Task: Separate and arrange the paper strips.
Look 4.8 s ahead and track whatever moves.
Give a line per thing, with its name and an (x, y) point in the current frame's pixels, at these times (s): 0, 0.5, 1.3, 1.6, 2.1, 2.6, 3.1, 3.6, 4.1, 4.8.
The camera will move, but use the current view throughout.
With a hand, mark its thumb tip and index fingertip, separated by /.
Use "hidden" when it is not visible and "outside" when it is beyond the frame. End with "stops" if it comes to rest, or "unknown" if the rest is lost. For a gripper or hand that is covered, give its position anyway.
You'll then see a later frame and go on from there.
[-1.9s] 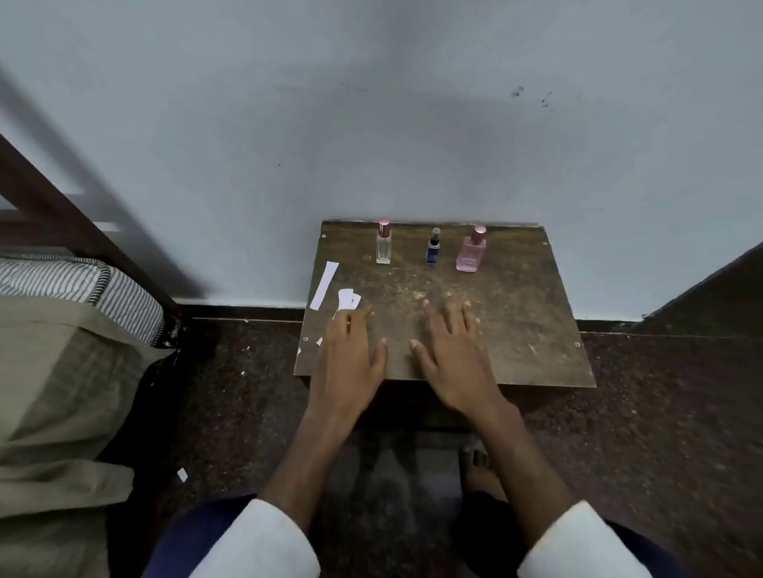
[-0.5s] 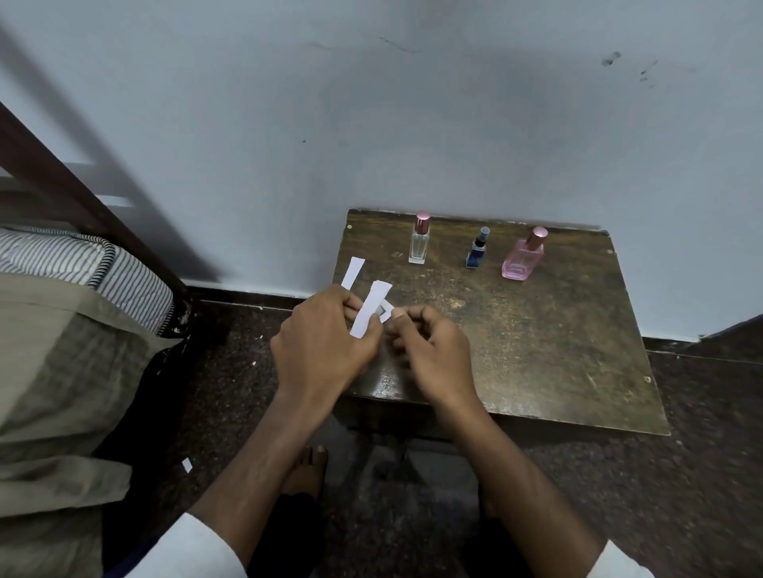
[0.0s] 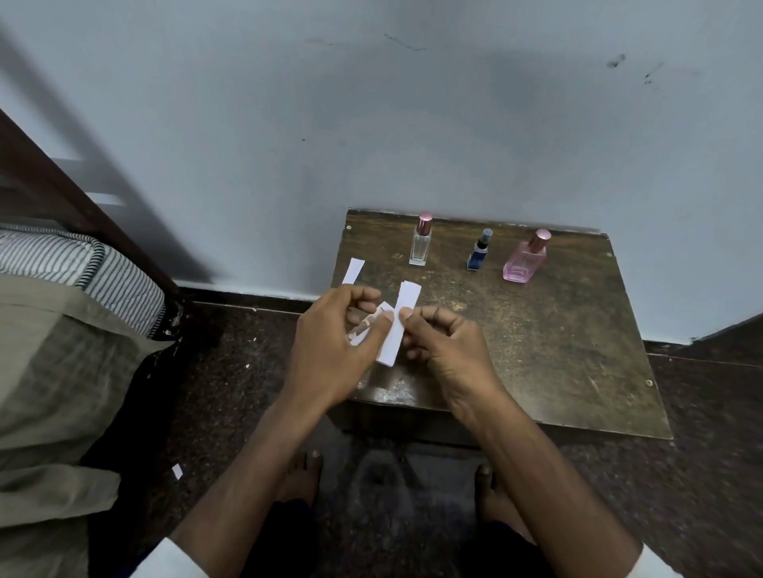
stack of white paper strips: (395, 324) (382, 302) (393, 305) (397, 305) (404, 297) (397, 304) (412, 316) (396, 323) (409, 315) (389, 309)
left hand: (390, 313)/(378, 299) (386, 314)/(385, 316) (384, 305)/(398, 316) (389, 306)/(399, 311) (391, 305)/(399, 309) (384, 307)/(401, 311) (408, 315)/(417, 314) (406, 322)/(409, 316) (416, 315)/(417, 309) (390, 299)/(389, 297)
right hand: (400, 309)/(399, 320) (385, 349)/(393, 327) (406, 326)/(416, 321) (408, 319)/(405, 311) (406, 328)/(414, 313) (411, 322)/(424, 302) (436, 299)/(443, 299) (439, 297)/(443, 293) (425, 313)/(424, 305) (473, 291)/(479, 289)

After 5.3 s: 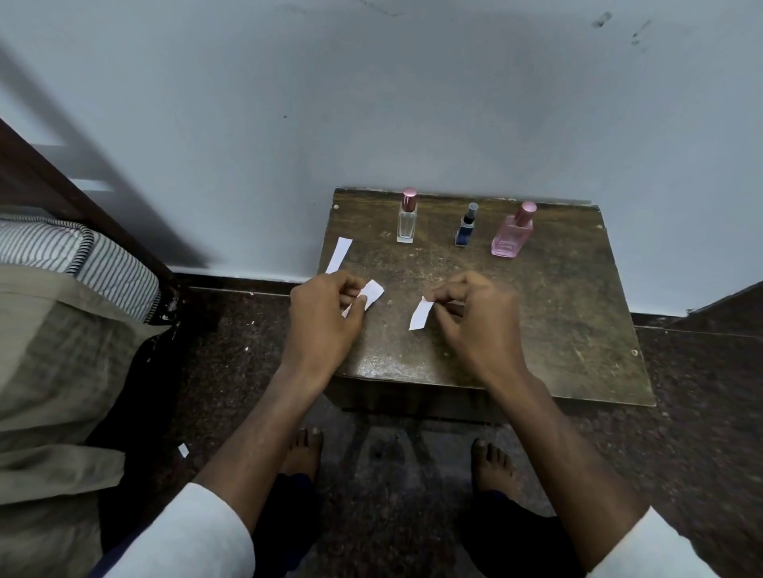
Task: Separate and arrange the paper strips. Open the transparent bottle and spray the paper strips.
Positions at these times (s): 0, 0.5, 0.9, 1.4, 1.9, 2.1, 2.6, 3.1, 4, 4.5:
single white paper strip: (421, 315) (430, 335) stops
transparent spray bottle: (407, 222) (407, 222) (407, 222) (407, 222) (407, 222) (404, 221) (394, 244) (411, 276) (430, 268) (447, 276)
pink metallic bottle cap: (409, 199) (409, 199) (409, 199) (409, 199) (408, 202) (408, 203) (405, 219) (429, 258) (489, 285) hidden
left hand: (360, 297)/(365, 288) (371, 301)/(357, 288) (376, 287)/(361, 276) (395, 278)/(390, 265) (395, 275)/(391, 262) (397, 273)/(391, 260) (393, 265)/(382, 237) (424, 282)/(417, 243) (438, 279)/(429, 242) (451, 282)/(441, 246)
right hand: (438, 305)/(428, 294) (438, 315)/(425, 308) (425, 325)/(424, 304) (413, 252)/(426, 209) (408, 235)/(408, 185) (403, 236)/(405, 193) (402, 235)/(404, 206) (427, 270)/(431, 241) (488, 284)/(489, 283) (463, 265)/(433, 279)

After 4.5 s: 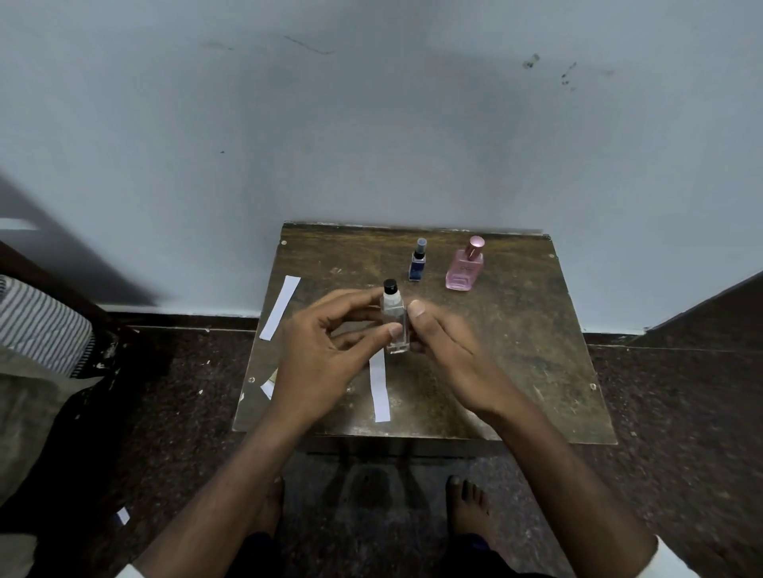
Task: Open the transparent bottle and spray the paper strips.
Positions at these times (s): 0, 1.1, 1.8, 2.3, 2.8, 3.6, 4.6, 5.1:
single white paper strip: (379, 384) (379, 384) (378, 382) (383, 410) (373, 562) (370, 542) (356, 549) (353, 548)
transparent spray bottle: (395, 318) (404, 340) (436, 398) (436, 412) outside (480, 574) outside outside
left hand: (396, 328)/(384, 288) (362, 305)/(365, 295) (375, 351)/(371, 338) (362, 377)/(358, 377) (327, 518)/(320, 526) (334, 498)/(328, 507) (325, 501)/(319, 507) (326, 499)/(320, 505)
right hand: (408, 308)/(380, 322) (394, 317)/(368, 293) (424, 397)/(421, 357) (418, 407)/(424, 364) outside (463, 564)/(455, 511) (517, 568)/(506, 525) (531, 559)/(519, 519)

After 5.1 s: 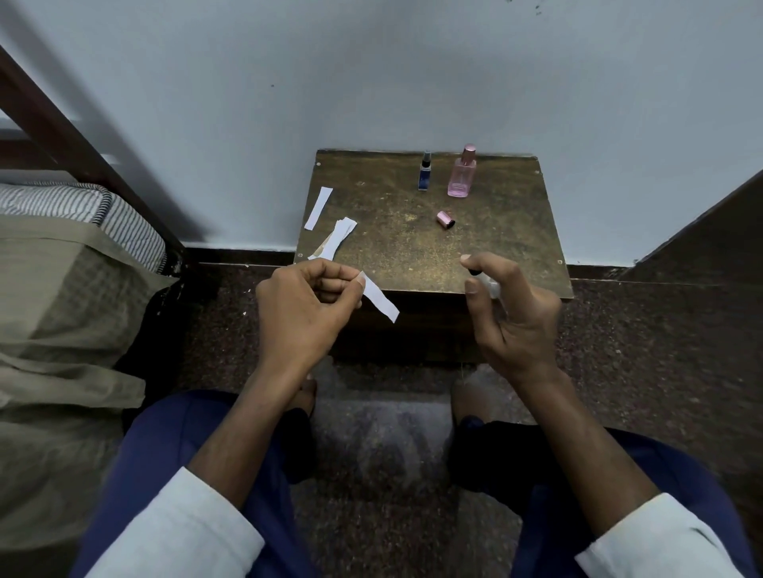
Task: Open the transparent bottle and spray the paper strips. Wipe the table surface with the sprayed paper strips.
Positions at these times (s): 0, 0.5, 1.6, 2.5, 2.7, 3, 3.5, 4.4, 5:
single white paper strip: (379, 298) (376, 296) (380, 289) (389, 304) (391, 304) (389, 300) (384, 299) (381, 307) (399, 305)
transparent spray bottle: (490, 290) (491, 287) (492, 278) (402, 205) (386, 175) (377, 165) (373, 170) stops
left hand: (362, 276)/(359, 278) (362, 276)/(359, 277) (369, 275)/(367, 274) (383, 297)/(386, 295) (385, 295)/(387, 292) (383, 291)/(387, 289) (378, 288)/(385, 286) (388, 297)/(382, 268) (394, 308)/(398, 286)
right hand: (480, 273)/(475, 257) (481, 274)/(482, 250) (460, 270)/(494, 239) (395, 208)/(404, 185) (383, 180)/(390, 160) (375, 168)/(384, 151) (375, 179)/(390, 150) (389, 297)/(387, 296) (412, 277)/(411, 277)

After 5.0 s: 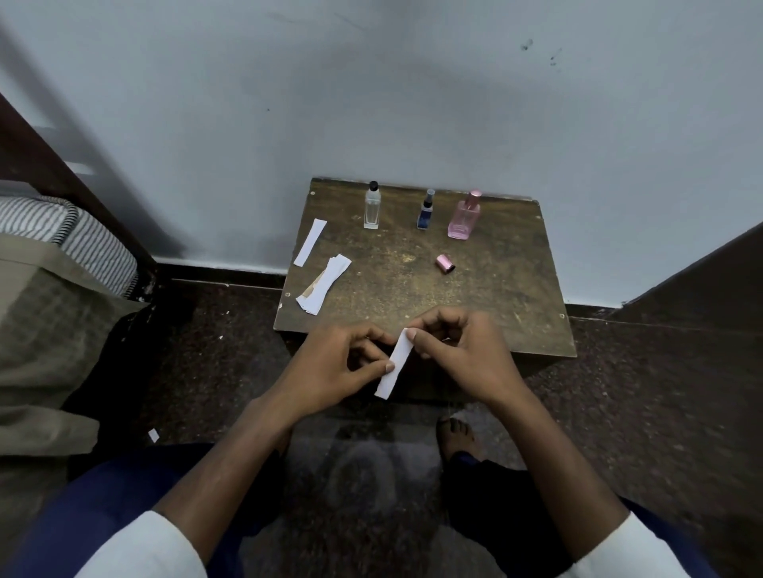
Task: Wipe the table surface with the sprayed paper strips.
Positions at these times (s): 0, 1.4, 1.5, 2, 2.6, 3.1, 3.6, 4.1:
single white paper strip: (395, 364) (438, 320) (537, 296) (486, 313) (442, 383) (432, 400) (445, 397) (398, 363)
left hand: (389, 365)/(394, 341) (347, 350)/(352, 311) (350, 353)/(345, 299) (385, 356)/(370, 292) (397, 320)/(381, 270) (390, 324)/(380, 280) (383, 327)/(380, 297) (369, 310)/(371, 293)
right hand: (411, 334)/(410, 334) (488, 304)/(474, 307) (500, 304)/(500, 304) (464, 328)/(465, 329) (457, 376)/(463, 381) (461, 393)/(466, 397) (448, 390)/(451, 391) (411, 363)/(422, 360)

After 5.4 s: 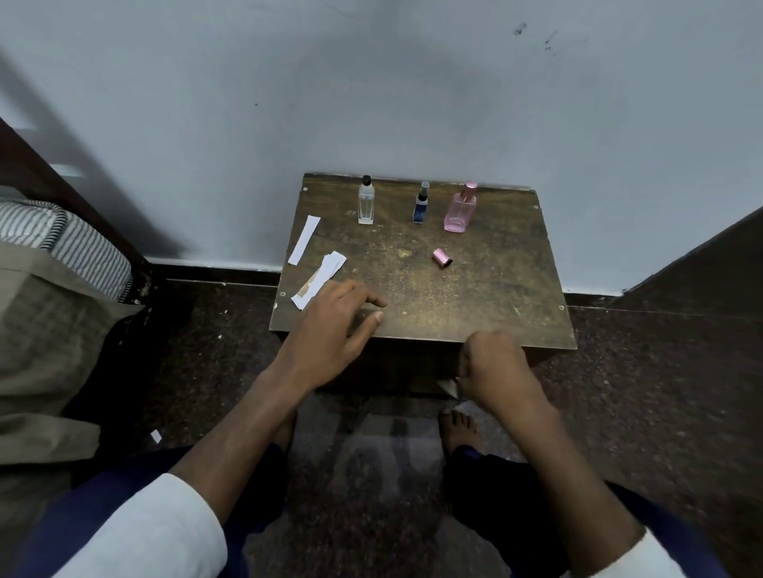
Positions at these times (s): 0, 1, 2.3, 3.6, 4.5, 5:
single white paper strip: (448, 387) (417, 336) (327, 308) (363, 344) (392, 365) (407, 360)
left hand: (377, 316)/(379, 306) (404, 326)/(403, 322) (381, 315)/(376, 305) (368, 302)/(351, 310) (384, 347)/(375, 353) (384, 350)/(377, 355)
right hand: (449, 381)/(454, 382) (405, 354)/(408, 347) (442, 355)/(440, 356) (440, 372)/(443, 374) (436, 377)/(439, 377) (439, 372)/(448, 381)

